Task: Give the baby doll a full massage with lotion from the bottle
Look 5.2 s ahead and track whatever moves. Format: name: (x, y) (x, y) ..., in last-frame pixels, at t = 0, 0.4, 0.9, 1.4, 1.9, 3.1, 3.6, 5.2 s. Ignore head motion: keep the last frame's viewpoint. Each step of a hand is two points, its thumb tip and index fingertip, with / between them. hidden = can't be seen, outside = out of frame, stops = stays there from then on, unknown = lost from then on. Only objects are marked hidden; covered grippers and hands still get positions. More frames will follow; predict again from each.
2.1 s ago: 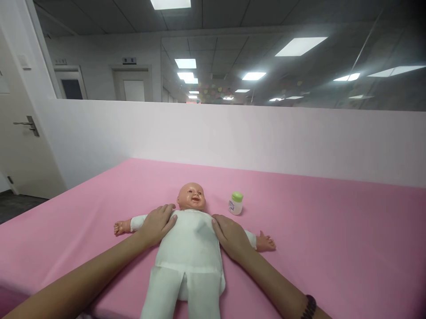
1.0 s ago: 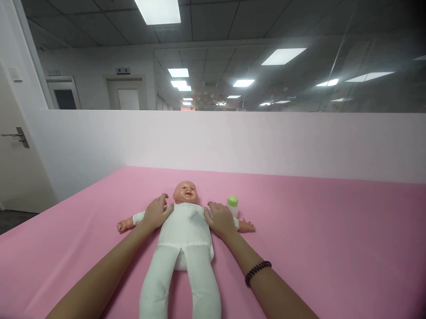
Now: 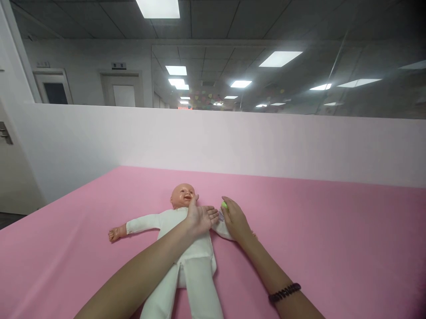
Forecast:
left hand: (201, 196)/(215, 208) (198, 196)/(212, 204) (197, 196)/(213, 203) (197, 195)/(215, 201) (197, 195)/(214, 201) (189, 201)/(206, 206) (184, 201)/(200, 197) (214, 238)/(209, 209)
right hand: (225, 207)/(222, 198) (219, 209)/(219, 197) (216, 208)/(225, 193) (215, 209)/(223, 192) (218, 210)/(218, 198) (218, 204)/(219, 198) (189, 222)/(195, 199) (214, 230)/(208, 204)

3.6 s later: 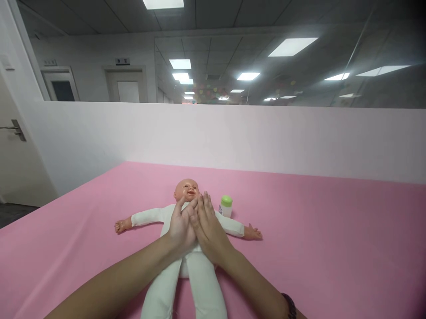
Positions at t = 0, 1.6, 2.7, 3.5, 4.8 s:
left hand: (187, 195)/(204, 192) (216, 232)/(212, 203) (187, 238)/(192, 213) (190, 239)/(190, 210) (189, 247)/(198, 220)
right hand: (192, 216)/(198, 194) (217, 224)/(211, 198) (189, 232)/(183, 215) (191, 229)/(190, 210) (190, 242)/(178, 228)

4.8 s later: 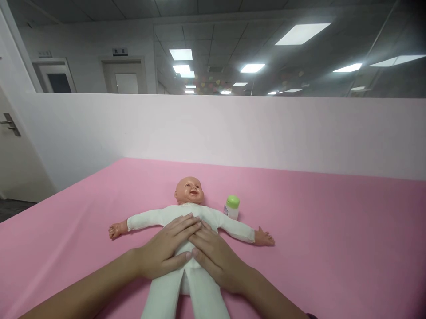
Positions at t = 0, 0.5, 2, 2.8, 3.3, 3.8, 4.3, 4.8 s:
left hand: (191, 256)/(202, 224) (191, 244)/(192, 212) (191, 250)/(193, 214) (183, 230)/(179, 212) (185, 243)/(194, 229) (189, 245)/(193, 213) (186, 234)/(182, 209) (180, 246)/(186, 242)
right hand: (192, 251)/(179, 234) (192, 239)/(188, 216) (190, 246)/(182, 225) (196, 235)/(203, 214) (197, 245)/(183, 232) (189, 249)/(184, 222) (194, 236)/(202, 213) (200, 242)/(190, 238)

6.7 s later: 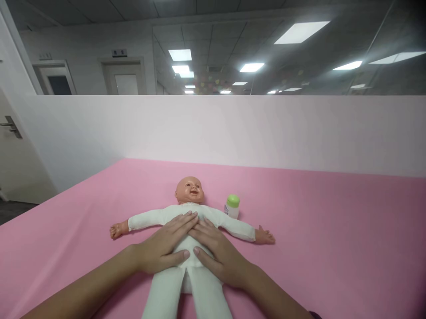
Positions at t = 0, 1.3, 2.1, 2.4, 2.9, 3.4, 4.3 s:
left hand: (189, 255)/(197, 219) (182, 226)/(177, 208) (190, 252)/(195, 214) (190, 248)/(193, 213) (189, 237)/(181, 209) (186, 228)/(174, 208) (172, 215)/(176, 208)
right hand: (195, 251)/(184, 229) (198, 231)/(207, 211) (192, 251)/(186, 221) (191, 245)/(188, 217) (193, 235)/(199, 211) (204, 231)/(206, 213) (207, 226)/(203, 214)

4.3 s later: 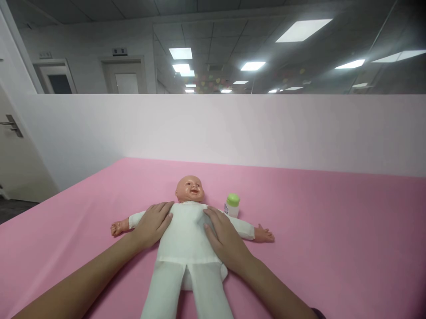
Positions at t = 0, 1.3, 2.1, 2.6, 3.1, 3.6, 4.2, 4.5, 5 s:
left hand: (173, 213)/(177, 206) (163, 222)/(163, 215) (160, 221)/(154, 215) (143, 224)/(144, 218) (134, 230)/(136, 221) (131, 214)/(138, 201) (150, 195)/(155, 195) (153, 195)/(155, 194) (154, 194)/(152, 192)
right hand: (207, 224)/(204, 213) (237, 232)/(236, 220) (245, 233)/(253, 226) (253, 232)/(256, 225) (260, 224)/(254, 210) (256, 210)/(248, 199) (247, 211)/(243, 198) (245, 206)/(242, 192) (245, 202)/(242, 189)

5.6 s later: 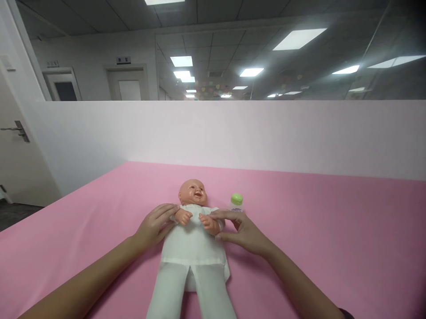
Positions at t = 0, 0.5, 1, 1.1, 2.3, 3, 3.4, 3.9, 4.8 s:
left hand: (173, 221)/(180, 208) (174, 224)/(185, 214) (173, 223)/(183, 214) (170, 220)/(178, 210) (159, 207)/(151, 204) (178, 229)/(188, 214) (173, 220)/(173, 203) unknown
right hand: (216, 238)/(209, 217) (213, 250)/(201, 232) (210, 244)/(203, 223) (213, 240)/(207, 219) (245, 212)/(254, 208) (220, 239)/(205, 225) (222, 228)/(220, 210) (246, 210)/(254, 208) (238, 213)/(246, 204)

